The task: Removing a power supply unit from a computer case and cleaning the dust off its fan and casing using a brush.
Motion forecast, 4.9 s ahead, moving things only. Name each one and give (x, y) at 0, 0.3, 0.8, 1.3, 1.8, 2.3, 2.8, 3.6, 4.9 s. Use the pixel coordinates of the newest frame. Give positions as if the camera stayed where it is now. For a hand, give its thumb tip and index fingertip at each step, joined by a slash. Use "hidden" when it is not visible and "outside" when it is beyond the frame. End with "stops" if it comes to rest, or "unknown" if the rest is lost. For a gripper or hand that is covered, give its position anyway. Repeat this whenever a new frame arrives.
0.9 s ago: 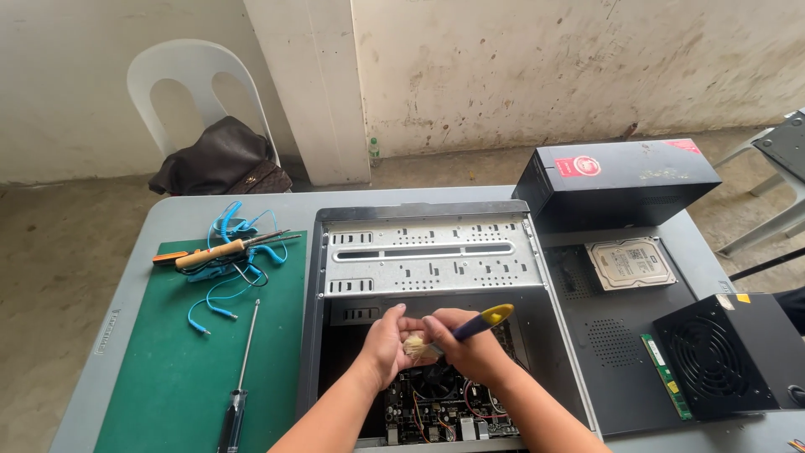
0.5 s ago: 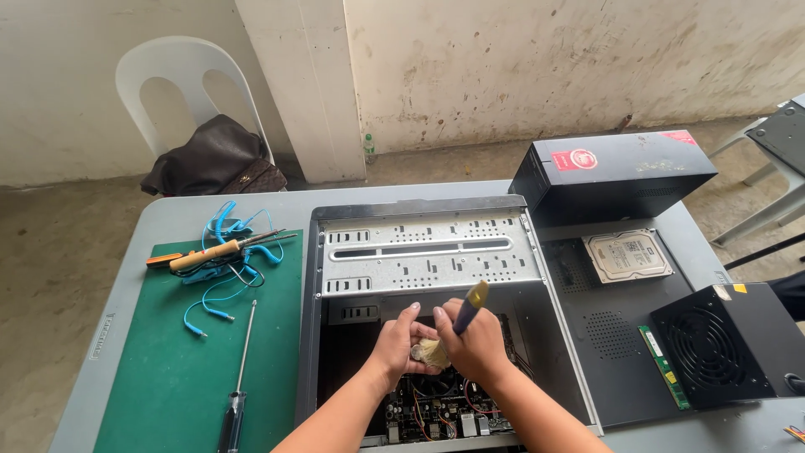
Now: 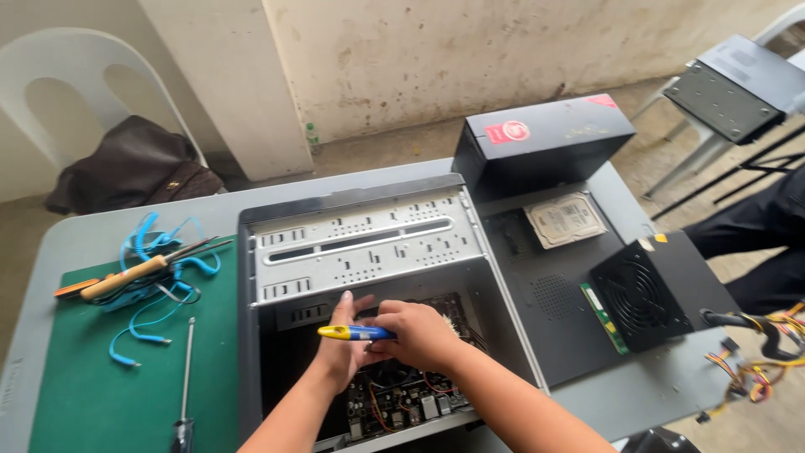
paintbrush with blue and yellow handle: (367, 333) (614, 293) (641, 328) (449, 279) (415, 344) (431, 336) (418, 337) (441, 340) (168, 376)
silver coin cell battery: (493, 296) (575, 264) (587, 302) (600, 344) stops
left hand: (345, 294)/(375, 298) (364, 300)/(380, 298) (362, 317)/(367, 302) (347, 314)/(348, 307) (357, 325)/(354, 322) (353, 337)/(348, 334) (375, 415)/(368, 363) (366, 362)/(365, 337) (171, 399)/(174, 381)
right hand: (373, 348)/(362, 325) (577, 275)/(582, 272) (629, 341)/(628, 329) (426, 285)/(425, 290) (394, 350)/(406, 353) (413, 311)/(423, 337) (403, 331)/(418, 339) (409, 322)/(432, 343) (444, 388)/(427, 389)

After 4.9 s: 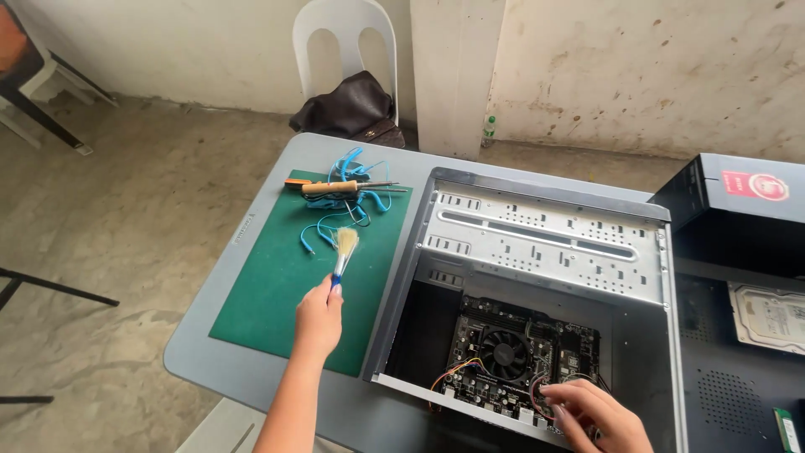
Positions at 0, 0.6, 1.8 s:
paintbrush with blue and yellow handle: (340, 271) (355, 328) (355, 328)
long screwdriver with black handle: hidden (325, 307) (507, 302)
left hand: (334, 287)/(338, 277) (326, 336)/(311, 326) (501, 283)/(521, 305)
right hand: (557, 407)/(539, 398) (550, 414)/(536, 413) (557, 409)/(557, 351)

